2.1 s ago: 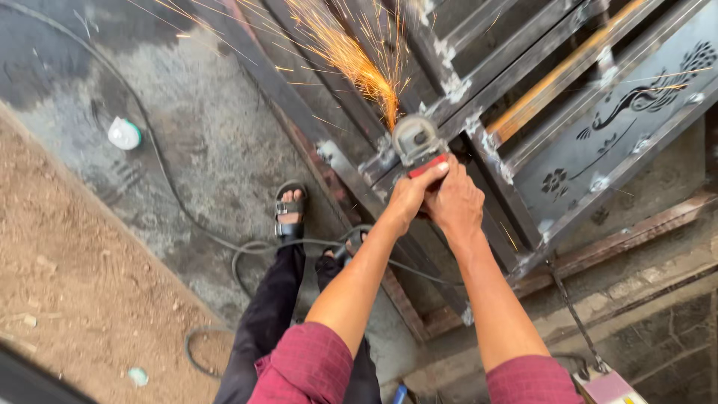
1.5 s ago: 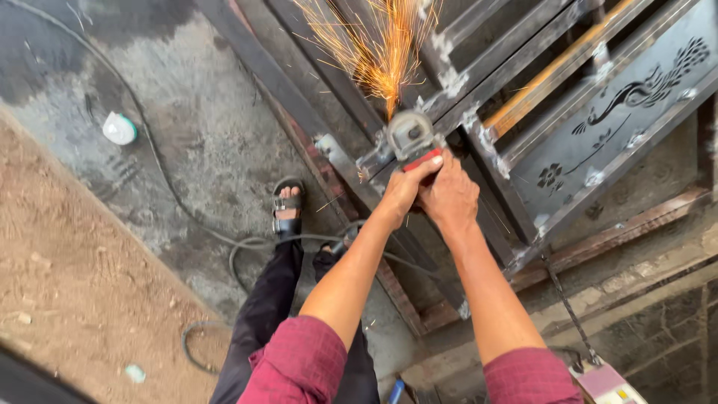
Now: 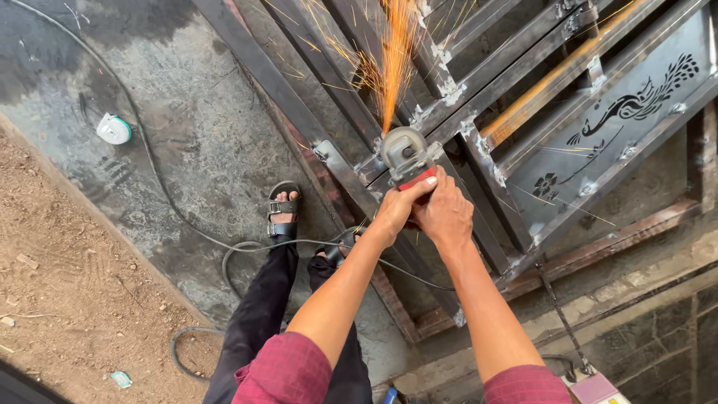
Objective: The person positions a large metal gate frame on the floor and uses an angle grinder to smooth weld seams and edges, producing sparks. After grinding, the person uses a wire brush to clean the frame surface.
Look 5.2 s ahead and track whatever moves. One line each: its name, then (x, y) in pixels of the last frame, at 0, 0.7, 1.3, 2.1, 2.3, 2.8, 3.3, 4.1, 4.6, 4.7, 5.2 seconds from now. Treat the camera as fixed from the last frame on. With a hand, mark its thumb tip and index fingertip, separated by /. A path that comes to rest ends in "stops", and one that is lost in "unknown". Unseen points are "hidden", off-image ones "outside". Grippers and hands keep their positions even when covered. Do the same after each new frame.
red and grey corded angle grinder: (415, 175) (413, 173) (416, 173) (450, 139) (460, 130) (458, 131) (457, 130) (460, 128) (469, 123) (460, 128) (472, 127)
left hand: (430, 178)/(431, 184) (430, 176)/(430, 184) (432, 177)/(429, 185) (468, 141)/(466, 154) (475, 133)/(470, 144) (475, 131)/(473, 145) (475, 130)/(472, 145) (477, 128)/(476, 139) (484, 125)/(481, 137) (479, 128)/(476, 135) (488, 128)/(480, 137)
right hand: (413, 192)/(438, 164) (412, 195)/(438, 164) (414, 195)/(440, 165) (451, 154)/(472, 135) (455, 146)/(474, 129) (456, 148)/(481, 124) (453, 150)/(484, 122) (457, 147)/(484, 121) (464, 139)/(482, 126) (461, 143)/(481, 123) (472, 138)/(490, 126)

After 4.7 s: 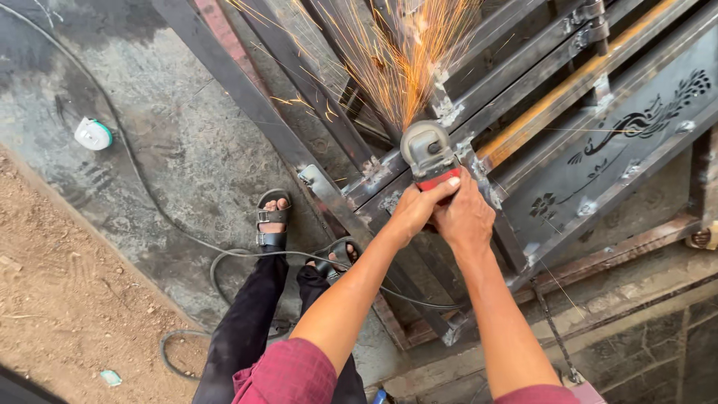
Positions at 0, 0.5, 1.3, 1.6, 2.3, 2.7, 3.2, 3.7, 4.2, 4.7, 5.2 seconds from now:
red and grey corded angle grinder: (435, 173) (449, 171) (415, 213) (417, 200) (438, 249) (456, 226) (427, 246) (434, 236) (420, 238) (433, 243) (428, 249)
left hand: (454, 179)/(453, 181) (465, 178)/(459, 181) (435, 219)/(415, 218) (435, 206)/(414, 204) (459, 256)/(434, 254) (477, 233)/(450, 231) (447, 253)/(424, 248) (450, 248)/(428, 244) (444, 243)/(419, 235) (449, 255)/(420, 253) (450, 259)/(422, 252)
right hand: (436, 190)/(459, 167) (449, 183)/(470, 169) (423, 227)/(437, 201) (420, 214)/(436, 191) (442, 261)/(459, 240) (459, 239)/(473, 225) (433, 260)/(450, 233) (436, 251)/(455, 229) (426, 251)/(445, 226) (431, 257)/(450, 238) (430, 262)/(449, 242)

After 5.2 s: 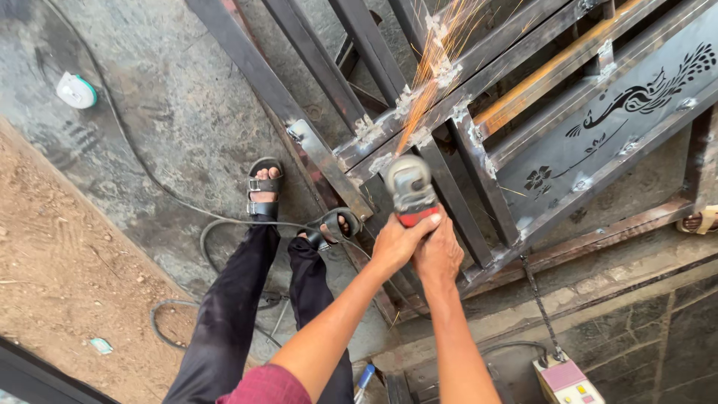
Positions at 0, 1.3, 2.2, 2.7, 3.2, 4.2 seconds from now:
red and grey corded angle grinder: (416, 210) (416, 201) (411, 203) (408, 249) (467, 254) (470, 158)
left hand: (439, 216)/(411, 214) (430, 209)/(413, 209) (426, 211)/(394, 217) (388, 285)/(377, 264) (379, 367)/(352, 338) (493, 164)/(447, 179)
right hand: (418, 223)/(438, 203) (413, 216)/(434, 197) (402, 219)/(426, 217) (389, 248)/(424, 259) (461, 246)/(475, 254) (447, 157)/(491, 171)

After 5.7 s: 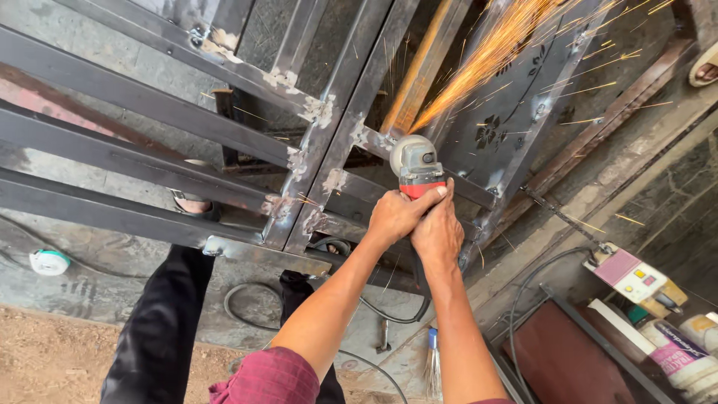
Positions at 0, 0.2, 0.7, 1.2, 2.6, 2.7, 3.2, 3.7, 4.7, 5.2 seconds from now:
red and grey corded angle grinder: (422, 186) (422, 181) (414, 179) (420, 176) (415, 174) (420, 179) (424, 179) (422, 171) (430, 179) (410, 176)
left hand: (442, 192)/(418, 216) (441, 187)/(418, 210) (435, 185)/(413, 206) (440, 183)/(411, 207) (435, 178)/(411, 202) (439, 182)/(414, 207) (445, 177)/(417, 203) (446, 170)/(422, 198) (452, 185)/(426, 206) (430, 181)/(415, 188)
right hand: (407, 199)/(456, 180) (410, 195)/(457, 171) (409, 194)/(448, 169) (403, 188)/(452, 169) (409, 190)/(448, 163) (411, 194)/(452, 168) (418, 192)/(445, 179) (421, 185)/(442, 180) (423, 194)/(448, 190) (401, 191)/(440, 159)

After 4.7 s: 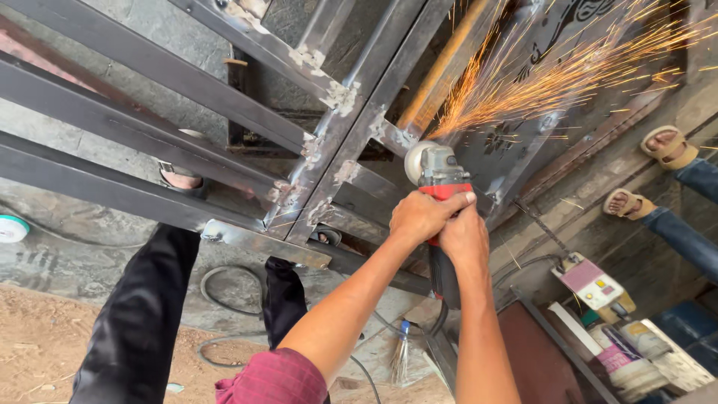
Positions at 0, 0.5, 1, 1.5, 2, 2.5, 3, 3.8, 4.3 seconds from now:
red and grey corded angle grinder: (444, 189) (428, 184) (403, 164) (379, 136) (368, 153) (365, 143) (325, 101) (260, 42) (265, 18)
left hand: (471, 199)/(436, 214) (451, 193)/(428, 196) (424, 172)/(413, 176) (402, 140)/(392, 159) (389, 155)/(381, 168) (388, 149)/(374, 171) (345, 103)/(328, 141) (272, 24)/(268, 89) (271, 15)/(295, 40)
right hand: (437, 203)/(458, 200) (417, 198)/(459, 170) (408, 177)/(435, 144) (370, 153)/(415, 115) (360, 171)/(401, 130) (354, 161)/(401, 123) (297, 117)/(348, 96) (225, 52)/(295, 39) (257, 47)/outside

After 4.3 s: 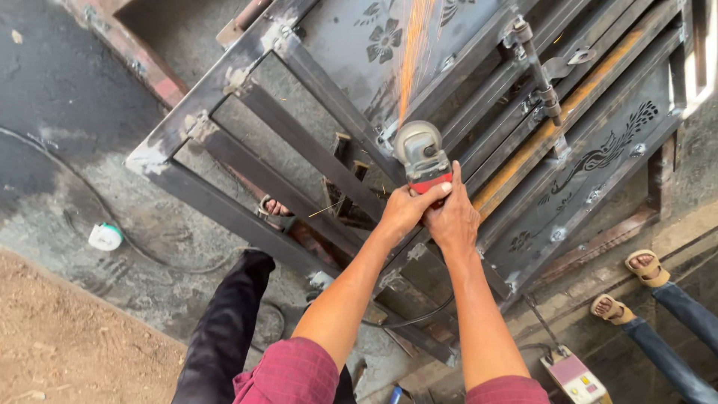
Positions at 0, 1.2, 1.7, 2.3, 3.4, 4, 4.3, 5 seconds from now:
red and grey corded angle grinder: (429, 178) (426, 183) (423, 181) (417, 177) (399, 184) (388, 186) (388, 199) (381, 266)
left hand: (444, 186)/(436, 189) (442, 192)/(430, 185) (439, 191)/(427, 184) (431, 189)/(422, 184) (416, 193)/(407, 193) (404, 197)/(378, 214) (409, 207)/(379, 225) (393, 285)/(370, 290)
right hand: (418, 192)/(460, 159) (415, 192)/(457, 155) (414, 193)/(454, 156) (411, 192)/(447, 156) (391, 197)/(433, 169) (374, 193)/(415, 175) (370, 197)/(405, 191) (379, 270)/(390, 274)

